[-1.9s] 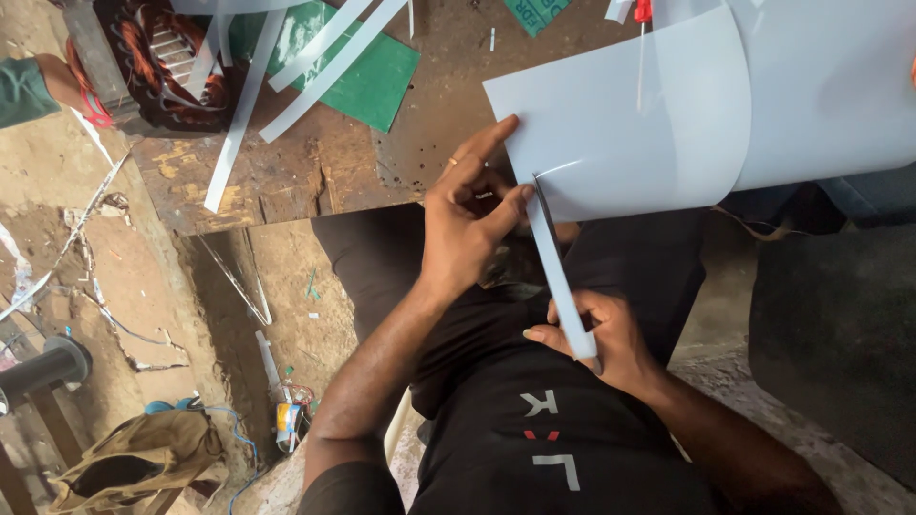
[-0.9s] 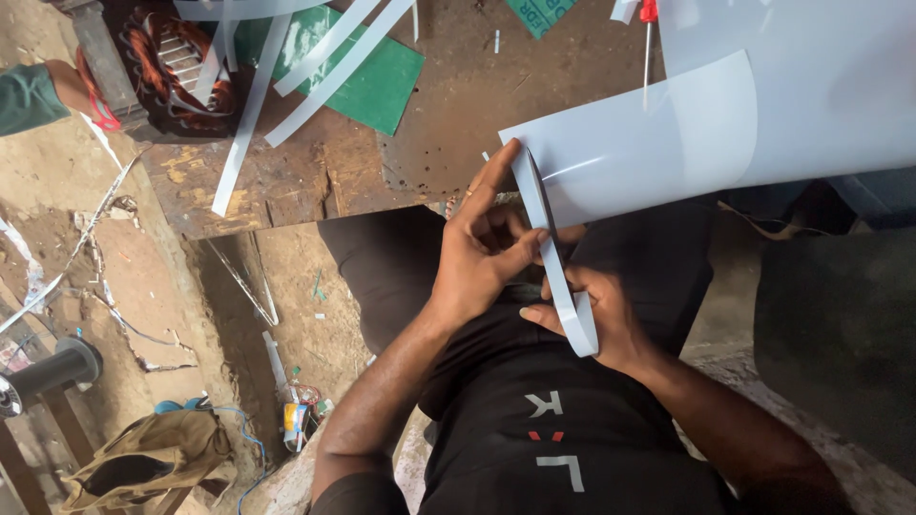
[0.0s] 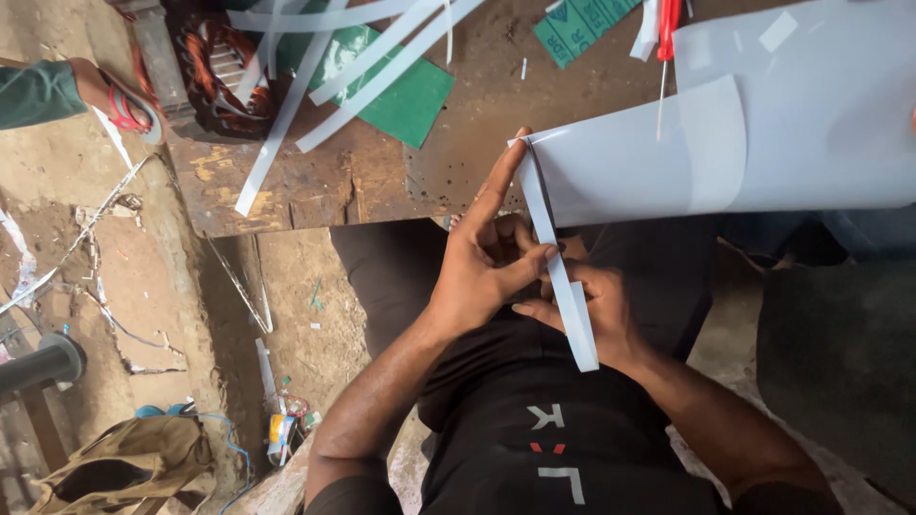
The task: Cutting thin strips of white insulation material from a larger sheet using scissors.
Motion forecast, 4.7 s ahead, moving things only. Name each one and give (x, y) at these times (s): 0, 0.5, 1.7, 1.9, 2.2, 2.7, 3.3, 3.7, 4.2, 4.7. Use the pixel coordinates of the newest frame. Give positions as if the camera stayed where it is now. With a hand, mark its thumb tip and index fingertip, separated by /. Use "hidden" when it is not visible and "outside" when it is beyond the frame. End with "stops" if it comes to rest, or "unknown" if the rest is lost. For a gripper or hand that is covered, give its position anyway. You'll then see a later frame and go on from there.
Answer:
large metal scissors: (555, 236) (508, 79) (718, 74) (647, 25) (688, 109) (563, 269) (557, 266) (558, 264) (575, 254) (584, 251)
large white insulation sheet: (723, 132) (681, 100) (661, 99) (670, 101) (671, 87) (674, 101) (679, 100) (687, 99) stops
thin white insulation strip: (560, 279) (501, 115) (568, 122) (537, 99) (496, 97) (492, 93) (491, 91) (490, 87) outside outside
left hand: (548, 259)/(515, 144) (495, 108)/outside (479, 186)/(473, 173) (524, 230)/(525, 221) (517, 201)/(515, 175) (527, 205)/(517, 150) (527, 207)/(518, 152) (529, 208)/(517, 149) outside (544, 23)/outside
right hand: (525, 312)/(535, 290) (477, 187)/(497, 165) (562, 128)/(580, 129) (531, 115)/(542, 107) (571, 166)/(595, 119) (538, 331)/(551, 313) (534, 325)/(552, 310) (537, 322)/(557, 312) (538, 308)/(552, 299) (545, 305)/(558, 293)

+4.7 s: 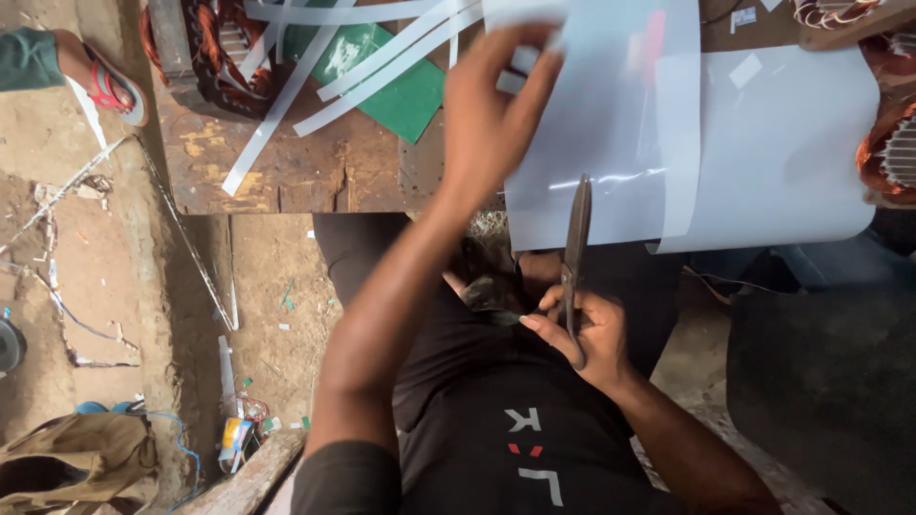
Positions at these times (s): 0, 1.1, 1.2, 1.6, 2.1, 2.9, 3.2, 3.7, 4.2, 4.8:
large metal scissors: (571, 269) (576, 330) (561, 324) (556, 316) (555, 316) (560, 316) (558, 311) (558, 310) (556, 315) (558, 307)
large white insulation sheet: (683, 132) (681, 142) (682, 146) (683, 147) (683, 146) (688, 150) (690, 149) (688, 151) (689, 155) (690, 159)
thin white insulation strip: hidden hidden hidden hidden hidden hidden (545, 243) (548, 258) (551, 278) (553, 274)
left hand: (558, 52)/(551, 29) (540, 251)/(538, 210) (543, 256)/(541, 212) (543, 259)/(543, 211) (542, 258)/(543, 209) (548, 267)/(547, 212) (547, 269)/(547, 211) (551, 290)/(544, 216) (545, 262)/(543, 204) (548, 270)/(544, 208)
right hand: (531, 319)/(543, 308) (559, 403)/(568, 390) (540, 385)/(551, 366) (531, 372)/(544, 356) (531, 371)/(544, 356) (535, 365)/(549, 360) (532, 359)/(550, 359) (534, 362)/(549, 356) (530, 363)/(545, 355) (531, 355)/(548, 353)

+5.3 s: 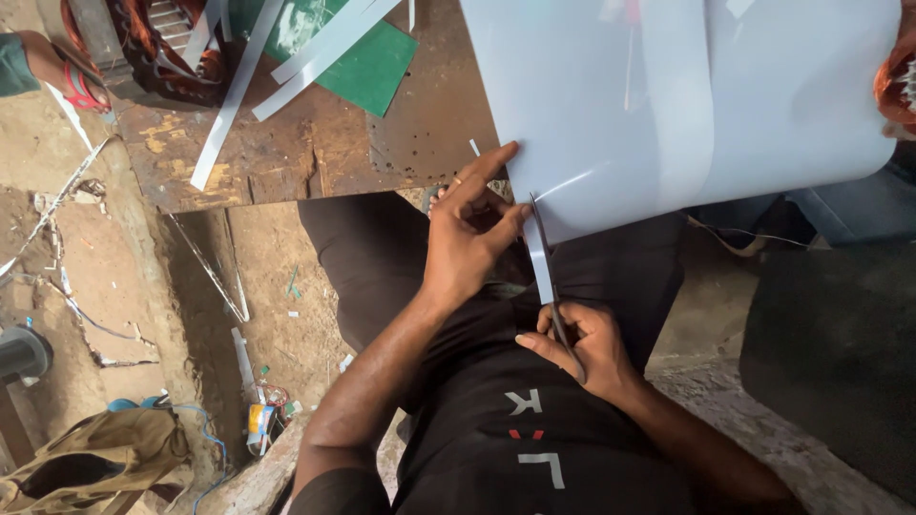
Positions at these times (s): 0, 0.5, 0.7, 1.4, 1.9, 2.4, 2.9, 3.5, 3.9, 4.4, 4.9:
large metal scissors: (551, 286) (551, 277) (551, 273) (549, 268) (546, 262) (546, 254) (545, 255) (536, 250) (533, 239) (529, 233) (498, 152)
large white insulation sheet: (680, 100) (682, 101) (683, 101) (679, 98) (687, 103) (696, 111) (696, 105) (694, 108) (696, 109) (702, 110) (668, 103)
thin white insulation strip: (538, 257) (538, 255) (542, 264) (541, 267) (542, 259) (544, 261) (549, 271) (538, 266) (539, 264) (539, 271) (493, 205)
left hand: (526, 216)/(513, 149) (530, 229)/(517, 158) (534, 242)/(517, 163) (519, 206)/(507, 135) (526, 220)/(511, 144) (535, 246)/(510, 153) (520, 200)/(507, 115) (516, 211)/(494, 126) (525, 229)/(494, 134) (520, 246)/(484, 135) (479, 180)/(411, 29)
right hand: (525, 341)/(544, 342) (524, 330)/(544, 331) (524, 328)/(542, 327) (519, 330)/(540, 328) (519, 323)/(543, 324) (518, 319)/(542, 317) (515, 323)/(534, 312) (508, 315)/(533, 310) (507, 306)/(526, 297) (505, 298)/(513, 268) (472, 235)/(479, 213)

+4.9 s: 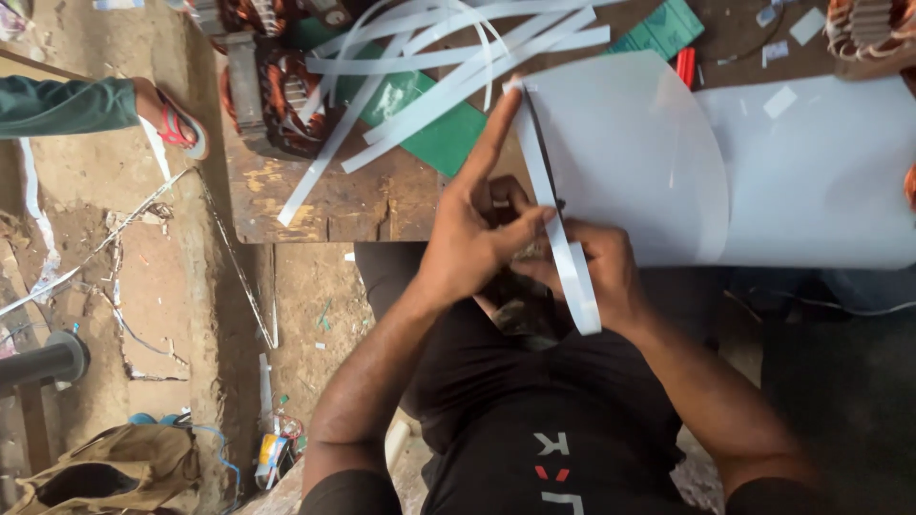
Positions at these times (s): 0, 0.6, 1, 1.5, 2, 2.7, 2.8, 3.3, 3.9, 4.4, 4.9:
large metal scissors: (554, 197) (590, 129) (660, 122) (589, 131) (646, 150) (594, 339) (590, 332) (585, 326) (588, 321) (586, 320) (586, 313)
large white insulation sheet: (713, 169) (720, 146) (720, 146) (698, 151) (694, 146) (704, 171) (708, 175) (708, 179) (712, 179) (710, 175) (714, 182)
thin white insulation strip: (558, 240) (474, 116) outside (498, 5) (498, 5) hidden hidden hidden hidden hidden hidden
thin white insulation strip: hidden hidden hidden hidden hidden hidden hidden hidden (577, 260) (577, 268) (581, 278)
left hand: (543, 219)/(504, 94) (477, 121)/(441, 42) (396, 9)/(370, 1) (537, 267)/(521, 259) (555, 263)/(558, 239) (578, 269)/(579, 221) (577, 269)/(578, 222) (574, 267)/(576, 218) (577, 276)/(576, 217) (578, 257)/(575, 203) (577, 263)/(572, 203)
right hand: (524, 268)/(531, 249) (554, 194)/(561, 201) (586, 167)/(595, 172) (546, 192)/(554, 198) (569, 213)/(582, 198) (571, 401)/(581, 387) (562, 388)/(574, 376) (558, 378)/(573, 372) (561, 371)/(575, 374) (557, 372)/(576, 375) (559, 362)/(575, 365)

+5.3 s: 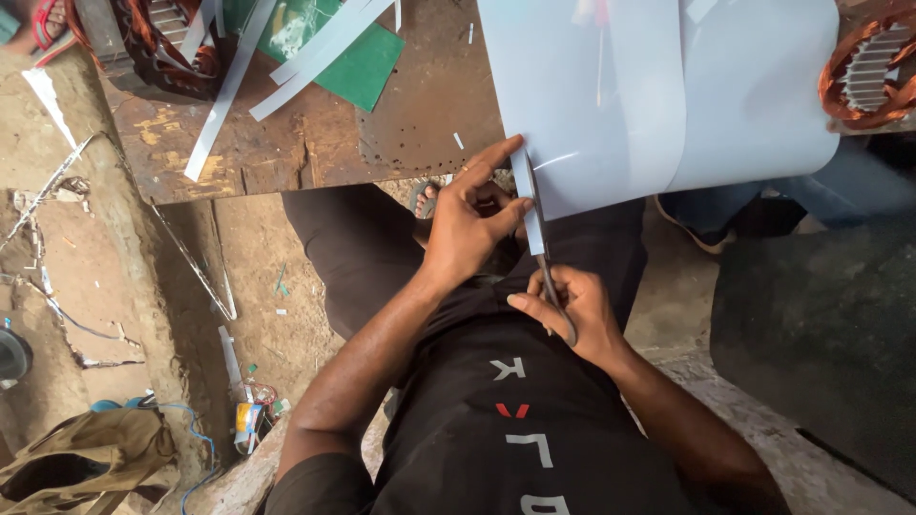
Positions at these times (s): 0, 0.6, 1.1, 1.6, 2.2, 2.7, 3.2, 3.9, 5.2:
large metal scissors: (544, 248) (541, 255) (542, 248) (540, 241) (537, 235) (535, 237) (537, 234) (535, 228) (533, 225)
large white insulation sheet: (658, 93) (657, 90) (662, 94) (664, 92) (664, 95) (666, 93) (675, 91) (675, 97) (683, 101)
thin white insulation strip: (530, 212) (528, 217) (532, 223) (532, 225) (531, 230) (531, 229) (534, 229) (539, 237) (535, 237)
left hand: (526, 208)/(518, 139) (518, 169)/(511, 104) (523, 187)/(517, 120) (526, 204)/(517, 129) (520, 186)/(513, 113) (521, 195)/(511, 117) (525, 188)/(513, 109) (519, 177)/(510, 98) (512, 176)/(501, 102)
right hand: (516, 303)/(533, 305) (513, 306)/(530, 310) (512, 299)/(532, 306) (510, 296)/(533, 303) (507, 295)/(523, 293) (507, 296)/(528, 300) (505, 296)/(527, 297) (507, 290)/(530, 293) (506, 286)/(533, 293)

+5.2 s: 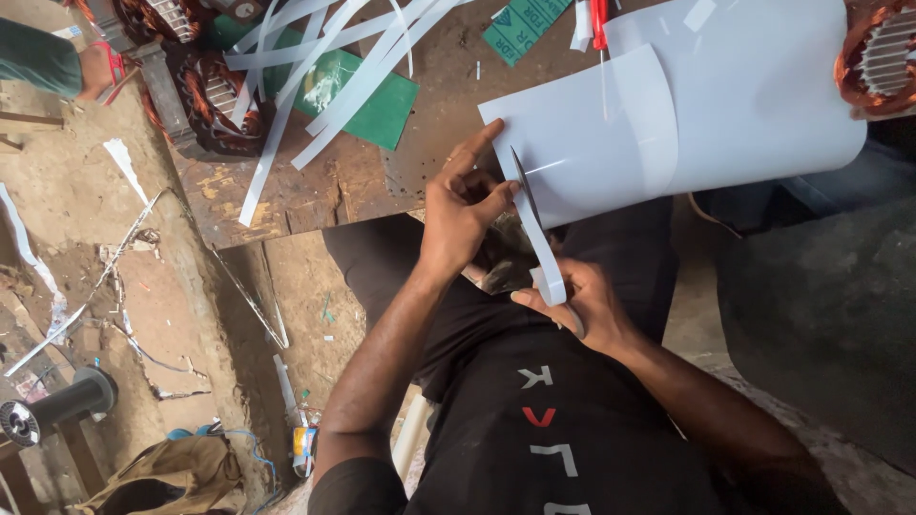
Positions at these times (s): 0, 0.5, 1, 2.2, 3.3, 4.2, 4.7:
large metal scissors: (542, 237) (539, 233) (536, 229) (507, 184) (529, 85) (585, 310) (569, 295)
large white insulation sheet: (676, 106) (676, 108) (677, 110) (656, 98) (623, 94) (645, 119) (651, 120)
thin white insulation strip: (542, 250) (539, 250) (531, 240) (503, 209) hidden hidden hidden
left hand: (515, 193)/(498, 125) (517, 202)/(493, 127) (520, 211)/(495, 134) (496, 197)/(448, 89) (464, 214)/(456, 212) (536, 238)/(537, 203) (542, 237)/(539, 195)
right hand: (520, 298)/(548, 304) (517, 297)/(542, 300) (513, 292)/(536, 296) (489, 257)/(493, 225) (490, 147)/(499, 148) (567, 362)/(584, 365) (550, 350)/(563, 336)

